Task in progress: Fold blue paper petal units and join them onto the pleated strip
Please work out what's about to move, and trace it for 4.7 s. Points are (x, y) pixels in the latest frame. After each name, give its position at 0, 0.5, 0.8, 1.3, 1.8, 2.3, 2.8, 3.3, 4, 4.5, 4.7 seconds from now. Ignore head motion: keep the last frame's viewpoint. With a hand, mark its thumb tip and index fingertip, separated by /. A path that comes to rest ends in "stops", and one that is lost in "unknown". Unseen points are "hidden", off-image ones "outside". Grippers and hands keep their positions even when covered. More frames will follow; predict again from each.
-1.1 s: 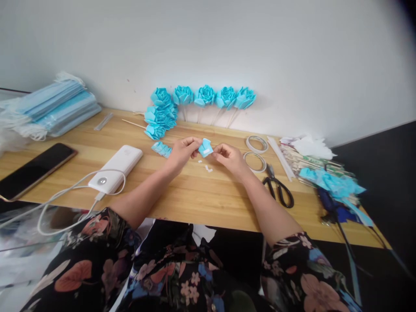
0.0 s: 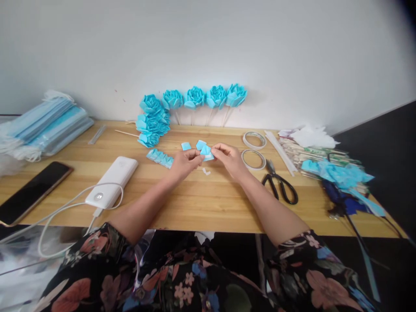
blue folded paper petal: (207, 153) (201, 146) (202, 148) (201, 150) (201, 151) (201, 152) (201, 152) (201, 153) (200, 147) (206, 156) (207, 157)

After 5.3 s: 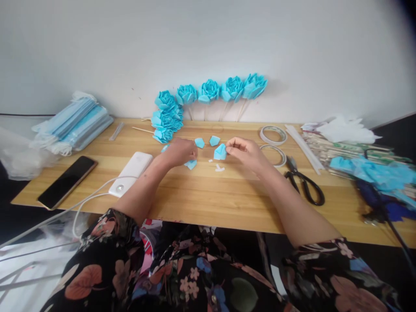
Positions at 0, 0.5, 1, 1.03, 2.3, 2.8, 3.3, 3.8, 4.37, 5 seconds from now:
blue folded paper petal: (220, 153) (215, 158) (212, 159) (212, 159) (210, 159) (210, 158) (213, 153) (210, 156) (202, 160) (202, 160)
blue pleated paper strip: (183, 160) (190, 158) (193, 159) (193, 159) (196, 161) (197, 157) (196, 154) (198, 156) (191, 160) (191, 160)
left hand: (191, 156)/(193, 160) (198, 152)/(198, 154) (202, 152)/(203, 153) (203, 152)/(203, 153) (205, 152)/(211, 151) (205, 156)/(215, 148) (205, 151)/(213, 142) (202, 153)/(210, 144) (198, 153)/(203, 146) (192, 132)/(195, 135)
right hand: (226, 149)/(226, 151) (219, 154)/(220, 156) (215, 155)/(217, 157) (215, 155)/(217, 158) (213, 156)/(215, 158) (214, 154)/(215, 157) (207, 160)/(205, 144) (210, 165)/(203, 145) (221, 144)/(215, 142) (207, 139)/(206, 141)

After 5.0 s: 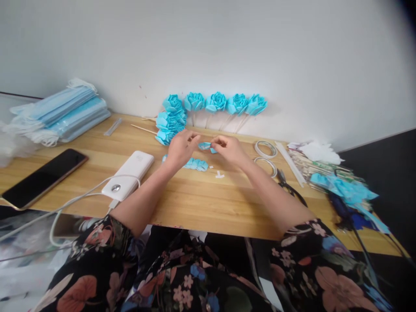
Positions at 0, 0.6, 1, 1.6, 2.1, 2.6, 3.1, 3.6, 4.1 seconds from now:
blue folded paper petal: (205, 146) (214, 150) (217, 153) (213, 157) (212, 157) (215, 157) (217, 156) stops
left hand: (198, 138)/(199, 140) (215, 154)/(209, 156) (221, 159)/(211, 164) (216, 151)/(211, 154) (215, 152)/(210, 155) (218, 153)/(215, 157) stops
right hand: (211, 145)/(209, 148) (225, 147)/(219, 152) (220, 154)/(222, 160) (218, 157)/(215, 163) (216, 159)/(214, 162) (220, 156)/(218, 163) stops

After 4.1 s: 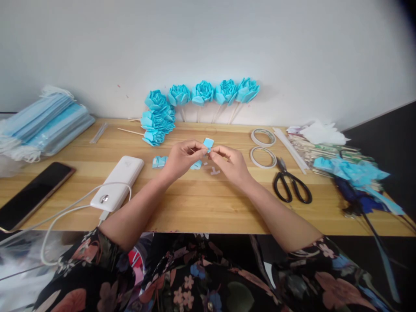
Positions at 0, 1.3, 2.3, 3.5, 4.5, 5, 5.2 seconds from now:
right hand: (211, 154)/(209, 159) (208, 160)/(203, 144) (214, 151)/(212, 155) (212, 153)/(210, 159) (217, 149)/(210, 152) (212, 155)/(210, 139) (212, 157)/(208, 141)

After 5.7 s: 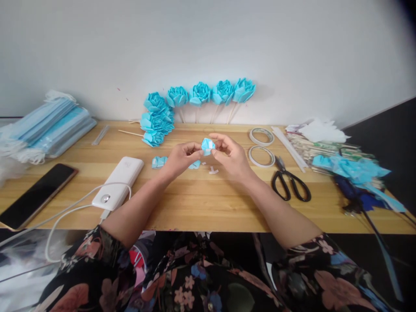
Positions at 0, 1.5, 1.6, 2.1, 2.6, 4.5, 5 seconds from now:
blue pleated paper strip: (162, 162) (162, 162) (162, 162) (162, 162) (162, 162) (163, 162) (179, 170)
left hand: (206, 152)/(203, 155) (205, 153)/(201, 158) (205, 153)/(201, 158) (205, 154)/(201, 159) (205, 155)/(202, 159) (197, 157)/(198, 158) (192, 150)/(190, 152)
right hand: (212, 151)/(208, 137) (209, 152)/(206, 155) (209, 152)/(206, 155) (210, 152)/(207, 157) (210, 152)/(207, 157) (216, 146)/(216, 150) (211, 151)/(213, 155)

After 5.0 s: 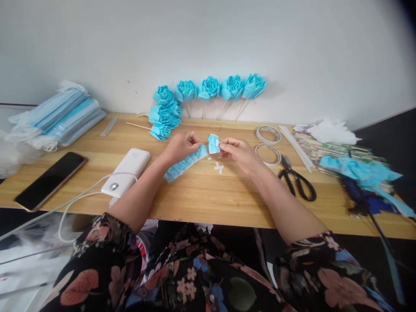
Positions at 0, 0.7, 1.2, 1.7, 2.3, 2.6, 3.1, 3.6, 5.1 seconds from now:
blue folded paper petal: (214, 145) (210, 151) (210, 151) (210, 150) (212, 151) (213, 150) (213, 149) (212, 150) (209, 154)
left hand: (199, 145)/(197, 147) (207, 145)/(208, 144) (205, 143)/(209, 143) (206, 148)/(212, 142) (206, 149)/(214, 144) (207, 146)/(213, 138) (209, 149)/(205, 153) stops
right hand: (218, 146)/(220, 150) (212, 150)/(216, 154) (212, 151)/(215, 154) (213, 147)/(213, 149) (207, 158)/(203, 140) (208, 158)/(204, 139) (208, 157)/(205, 140) (215, 148)/(211, 139) (211, 152)/(213, 159)

